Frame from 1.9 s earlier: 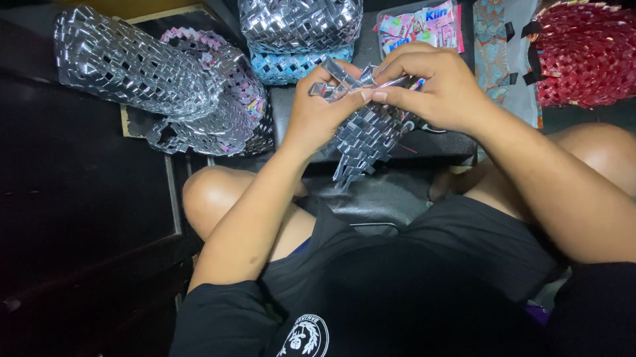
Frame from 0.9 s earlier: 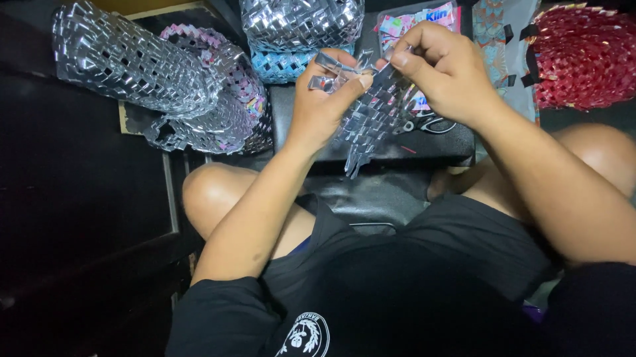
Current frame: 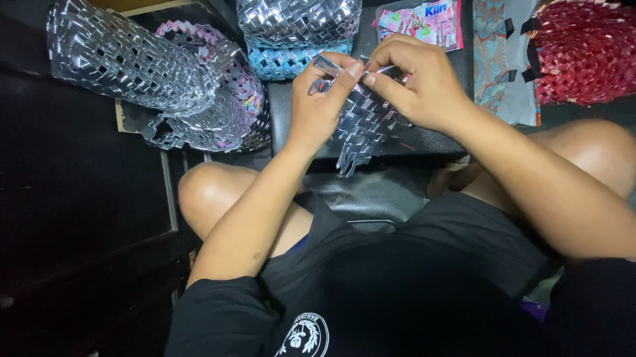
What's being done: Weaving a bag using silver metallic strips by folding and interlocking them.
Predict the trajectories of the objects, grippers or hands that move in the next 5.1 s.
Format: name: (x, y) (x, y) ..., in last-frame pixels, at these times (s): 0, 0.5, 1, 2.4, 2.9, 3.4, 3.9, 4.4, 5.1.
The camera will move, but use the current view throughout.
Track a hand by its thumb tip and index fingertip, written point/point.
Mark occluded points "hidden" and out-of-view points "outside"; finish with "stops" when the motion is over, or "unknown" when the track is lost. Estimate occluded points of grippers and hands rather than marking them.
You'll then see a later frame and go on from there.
left hand: (356, 68)/(355, 71) (351, 70)/(346, 80) (354, 73)/(349, 81) (362, 88)/(357, 73) (367, 83)/(361, 74) (369, 102)/(366, 83) (362, 103)/(353, 79) (360, 98)/(343, 80) (353, 90)/(342, 75)
right hand: (366, 75)/(372, 73) (376, 68)/(379, 71) (377, 70)/(378, 71) (374, 68)/(378, 71) (373, 72)/(372, 78) (385, 80)/(385, 80) (375, 77)/(381, 76) (383, 63)/(386, 67) (379, 66)/(381, 63)

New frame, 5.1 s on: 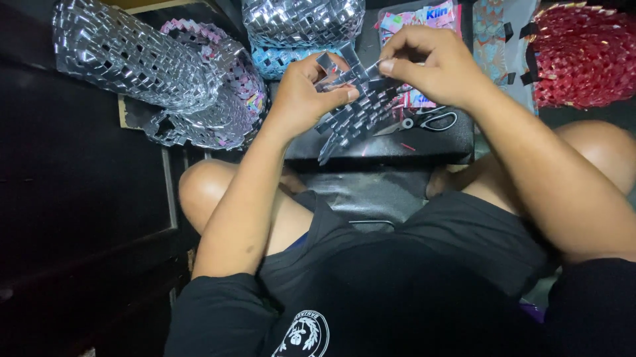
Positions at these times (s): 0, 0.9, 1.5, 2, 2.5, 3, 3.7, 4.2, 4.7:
woven silver panel: (360, 107) (374, 111) (370, 127) (331, 117) (317, 125) (309, 129) (328, 123) (350, 110) (376, 106)
folded silver strip: hidden hidden hidden hidden hidden hidden outside outside (399, 51)
left hand: (356, 89)/(345, 74) (359, 91)/(350, 83) (360, 118)/(353, 98) (325, 107)/(317, 111) (310, 113)/(302, 111) (305, 119)/(283, 108) (325, 108)/(288, 93) (337, 87)/(310, 92) (366, 88)/(359, 93)
right hand: (382, 65)/(384, 63) (384, 77)/(387, 68) (363, 97)/(367, 93) (349, 36)/(349, 37) unknown

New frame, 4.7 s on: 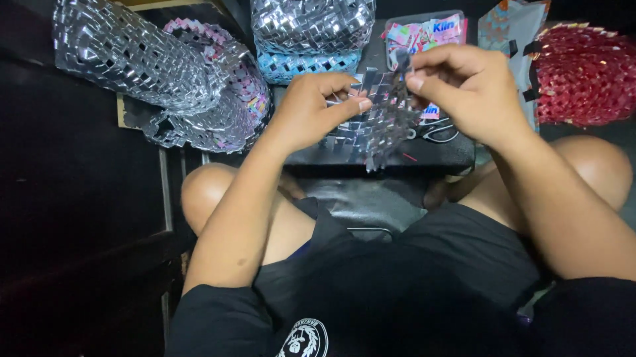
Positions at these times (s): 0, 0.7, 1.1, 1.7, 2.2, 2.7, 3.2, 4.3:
woven silver panel: (378, 119) (366, 139) (363, 141) (362, 142) (359, 146) (353, 151) (354, 146) (367, 135)
folded silver strip: (402, 63) (382, 83) (378, 86) (381, 84) (374, 99) (366, 116) (373, 111) (376, 91)
left hand: (368, 101)/(360, 106) (379, 122)/(372, 116) (379, 121)/(366, 121) (376, 117)/(370, 121) (379, 126)/(373, 116) (375, 128)/(366, 122) (374, 120)/(365, 118) (378, 108)/(365, 104)
right hand: (410, 82)/(410, 68) (398, 89)/(390, 79) (394, 93)/(385, 83) (388, 106)/(385, 80) (380, 105)/(380, 91) (376, 119)/(375, 108) (385, 106)/(385, 108) (393, 88)/(390, 94)

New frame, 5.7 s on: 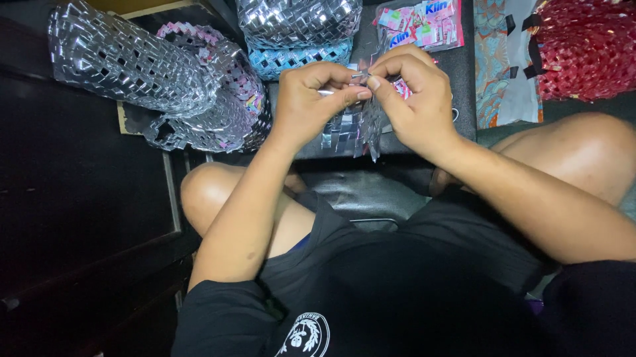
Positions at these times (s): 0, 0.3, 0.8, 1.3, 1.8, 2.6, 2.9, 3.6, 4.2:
woven silver panel: (358, 121) (356, 124) (349, 126) (339, 128) (338, 136) (364, 108) (367, 100) stops
folded silver strip: (362, 77) (362, 77) hidden hidden hidden (373, 74) (378, 67) (373, 68) (371, 67)
left hand: (370, 93)/(361, 86) (369, 95)/(361, 87) (368, 94)/(362, 91) (362, 100)/(349, 98) (360, 108)/(349, 109) (345, 76)/(344, 82) (352, 77)/(352, 77) (354, 74)/(356, 70) (355, 74)/(354, 69)
right hand: (371, 76)/(372, 80) (369, 80)/(368, 74) (366, 82)/(372, 81) (351, 92)/(367, 86) (358, 100)/(372, 98) (388, 78)/(391, 73) (375, 71)/(381, 62) (375, 65)/(378, 64) (376, 63)/(379, 67)

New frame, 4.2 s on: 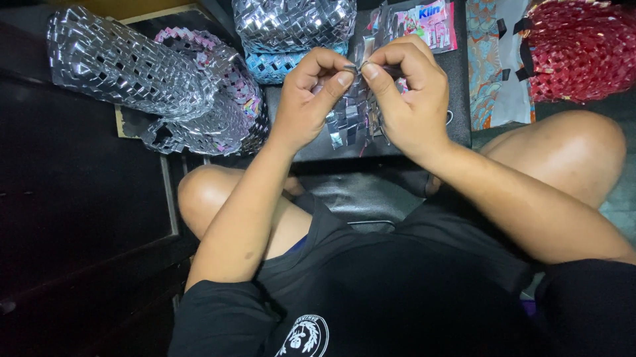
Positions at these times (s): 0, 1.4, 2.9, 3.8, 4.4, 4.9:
folded silver strip: (364, 68) (353, 75) (338, 72) (349, 74) (346, 69) (346, 69)
left hand: (349, 76)/(347, 72) (355, 79)/(352, 74) (338, 76)/(328, 79) (359, 87)/(349, 68) (347, 72)/(341, 61) (349, 73)/(343, 60)
right hand: (368, 65)/(372, 68) (368, 73)/(376, 61) (373, 69)/(377, 45) (373, 65)/(374, 53) (378, 62)/(383, 53) (379, 62)/(383, 53)

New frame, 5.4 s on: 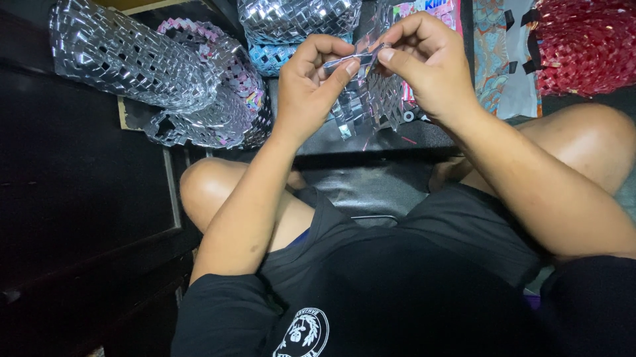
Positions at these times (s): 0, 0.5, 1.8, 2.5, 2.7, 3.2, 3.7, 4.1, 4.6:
woven silver panel: (368, 89) (368, 89) (368, 92) (367, 90) (360, 86) stops
left hand: (354, 64)/(348, 51) (353, 64)/(348, 50) (348, 75)/(347, 48) (347, 61)/(347, 51) (340, 60)/(337, 48) stops
right hand: (382, 53)/(387, 42) (383, 53)/(388, 42) (384, 52)/(389, 42) (377, 52)/(386, 41) (369, 58)/(381, 30) (367, 64)/(375, 42) (368, 66)/(374, 44) stops

